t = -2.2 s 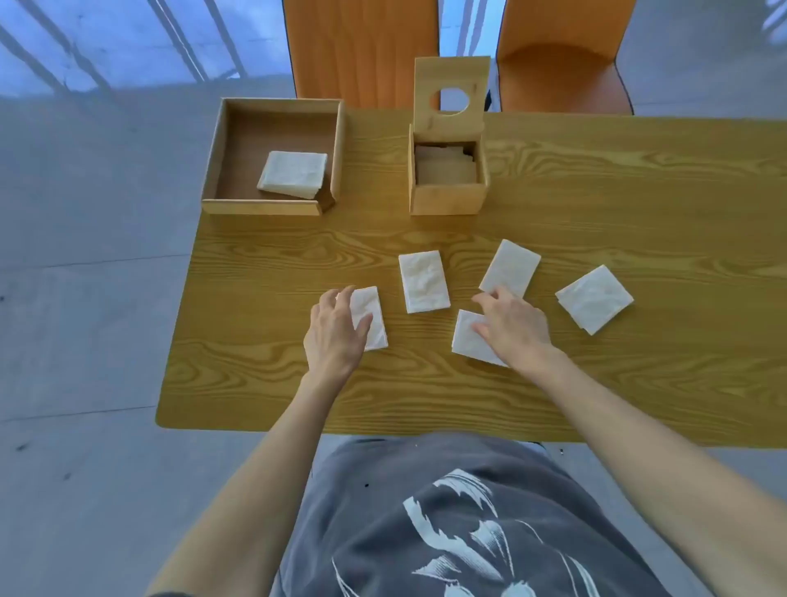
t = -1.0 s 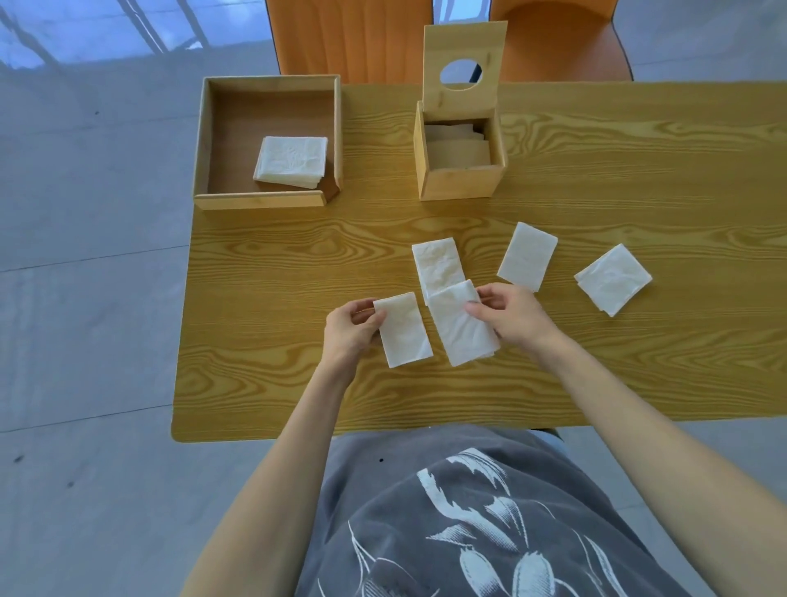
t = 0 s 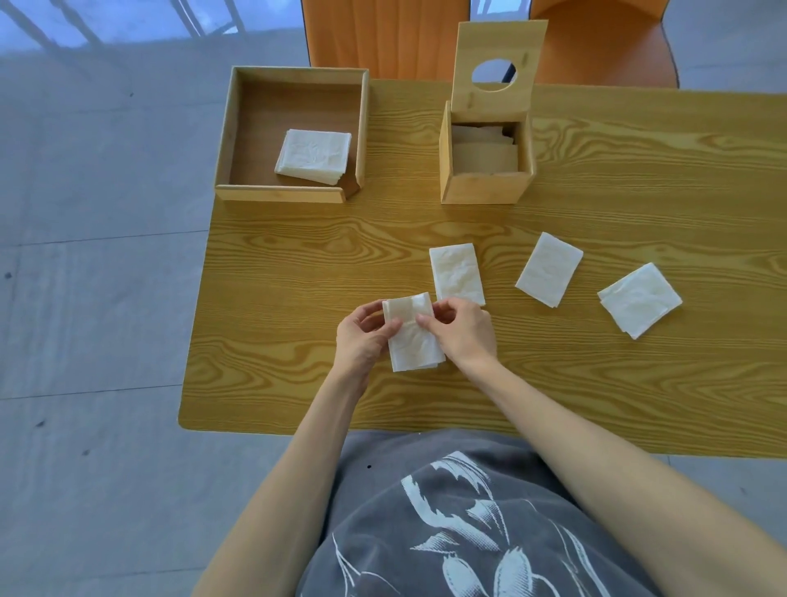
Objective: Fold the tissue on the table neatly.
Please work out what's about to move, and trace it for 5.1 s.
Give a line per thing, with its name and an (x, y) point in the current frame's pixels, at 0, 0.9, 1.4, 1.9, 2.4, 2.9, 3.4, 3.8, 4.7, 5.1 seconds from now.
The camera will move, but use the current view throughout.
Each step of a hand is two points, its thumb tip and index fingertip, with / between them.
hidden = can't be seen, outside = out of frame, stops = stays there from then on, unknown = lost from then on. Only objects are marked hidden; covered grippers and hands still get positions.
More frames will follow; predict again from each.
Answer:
white folded tissue: (412, 332) (404, 314) (409, 321) (422, 305) (458, 289) (460, 291) (460, 292) (472, 294) (511, 288) (498, 292)
white folded tissue: (412, 331) (404, 313) hidden hidden hidden hidden hidden hidden hidden hidden
white folded tissue: (456, 273) (456, 274) (417, 297) (421, 306) (456, 290) (458, 293) hidden hidden hidden hidden
white folded tissue: (548, 270) (548, 270) (548, 270) (548, 270) (550, 265) (541, 267) (466, 288) (471, 294) (509, 289) (496, 293)
white folded tissue: (639, 299) (639, 299) (639, 299) (639, 299) (639, 299) (639, 299) (639, 299) (639, 299) (629, 289) (589, 287)
left hand: (403, 321)/(391, 306) (384, 304)/(378, 292) (392, 297)/(387, 288) (416, 298)/(400, 282) (447, 280)/(436, 266) (445, 280)/(437, 271) (444, 274)/(441, 272) (467, 285)/(452, 270) (503, 275)/(489, 263) (491, 280)/(476, 268)
right hand: (417, 313)/(431, 313) (461, 280)/(482, 267) (423, 299)/(442, 278) (430, 299)/(448, 288) (551, 258)/(580, 264) (544, 272)/(561, 271) (475, 297)/(487, 289) (478, 292)/(493, 293) (634, 296)/(637, 307) (611, 287)/(616, 287)

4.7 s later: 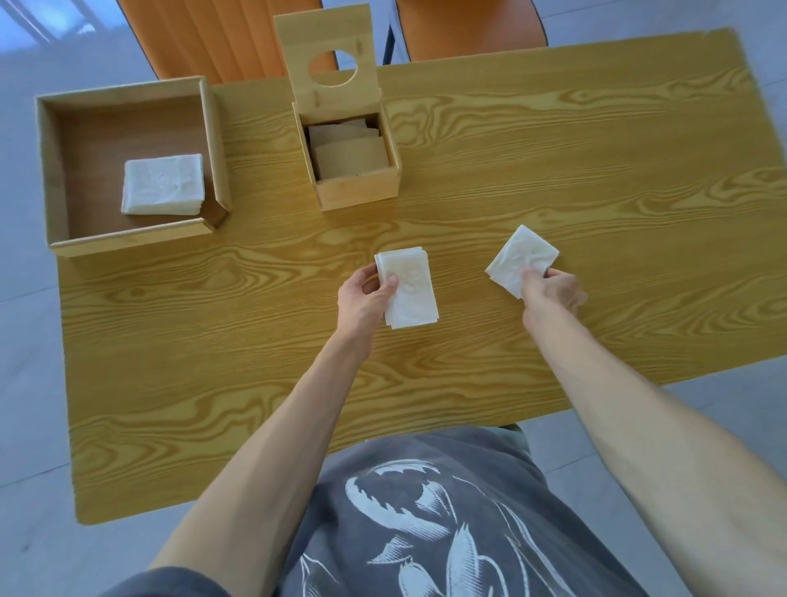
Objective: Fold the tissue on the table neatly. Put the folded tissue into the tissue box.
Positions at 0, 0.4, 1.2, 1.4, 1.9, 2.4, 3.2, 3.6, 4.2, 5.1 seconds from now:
white folded tissue: (407, 288) (396, 295) (371, 307) (369, 307) (368, 298) (355, 306) (366, 304) (356, 170) (351, 136) (350, 150)
white folded tissue: (521, 261) (482, 269) (386, 298) (370, 306) (368, 298) (355, 305) (367, 304) (356, 170) (350, 136) (350, 149)
left hand: (395, 278)/(382, 266) (384, 286)/(371, 274) (352, 294)/(349, 288) (341, 292)/(354, 290) (352, 287)/(358, 277) (337, 316)/(342, 296) (344, 316)/(343, 297) (328, 171)/(323, 151) (322, 130)/(319, 116) (316, 137)/(300, 117)
right hand: (526, 267)/(532, 276) (501, 265)/(506, 264) (393, 293)/(393, 284) (382, 297)/(378, 295) (371, 301)/(388, 271) (361, 312)/(364, 289) (377, 302)/(374, 286) (368, 170)/(366, 139) (364, 130)/(361, 107) (370, 129)/(377, 107)

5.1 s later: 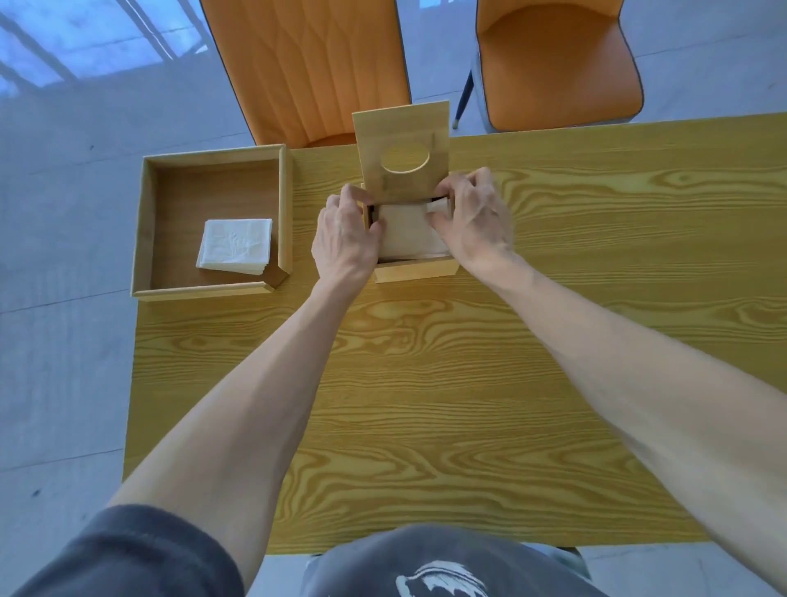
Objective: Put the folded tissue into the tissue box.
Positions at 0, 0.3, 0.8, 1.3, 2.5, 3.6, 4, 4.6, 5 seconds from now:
stack of white tissues: (235, 245) (235, 245) (235, 245) (228, 242) (202, 246) (272, 217) (392, 216) (407, 226) (406, 224)
left hand: (378, 219)/(366, 198) (346, 204)/(340, 204) (174, 230)/(171, 225) (195, 229)/(181, 219) (200, 259)/(199, 236) (265, 218)/(261, 200) (368, 197)/(363, 183) (384, 214)/(365, 195) (379, 214)/(364, 151)
right hand: (434, 213)/(444, 190) (412, 193)/(423, 187) (251, 228)/(263, 220) (225, 259)/(225, 240) (235, 243)/(230, 225) (305, 215)/(325, 189) (420, 195)/(441, 178) (436, 205)/(460, 182) (440, 207)/(455, 135)

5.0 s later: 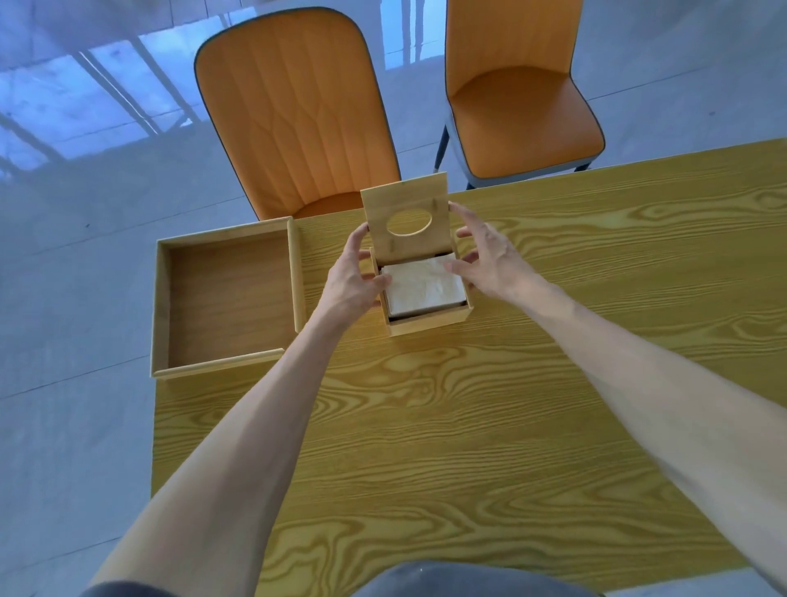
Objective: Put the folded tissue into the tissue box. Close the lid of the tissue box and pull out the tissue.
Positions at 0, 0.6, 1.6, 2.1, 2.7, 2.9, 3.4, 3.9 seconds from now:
wooden tissue box lid with oval hole: (408, 220) (421, 254) (416, 281) stops
left hand: (390, 275)/(370, 220) (366, 245)/(385, 256) (399, 294)/(366, 255) stops
right hand: (445, 263)/(451, 199) (472, 219)/(445, 240) (442, 282)/(444, 256) (400, 276)/(407, 272) (419, 277)/(423, 272) (429, 271)/(432, 268) (413, 282)/(416, 273) (427, 261)/(429, 256)

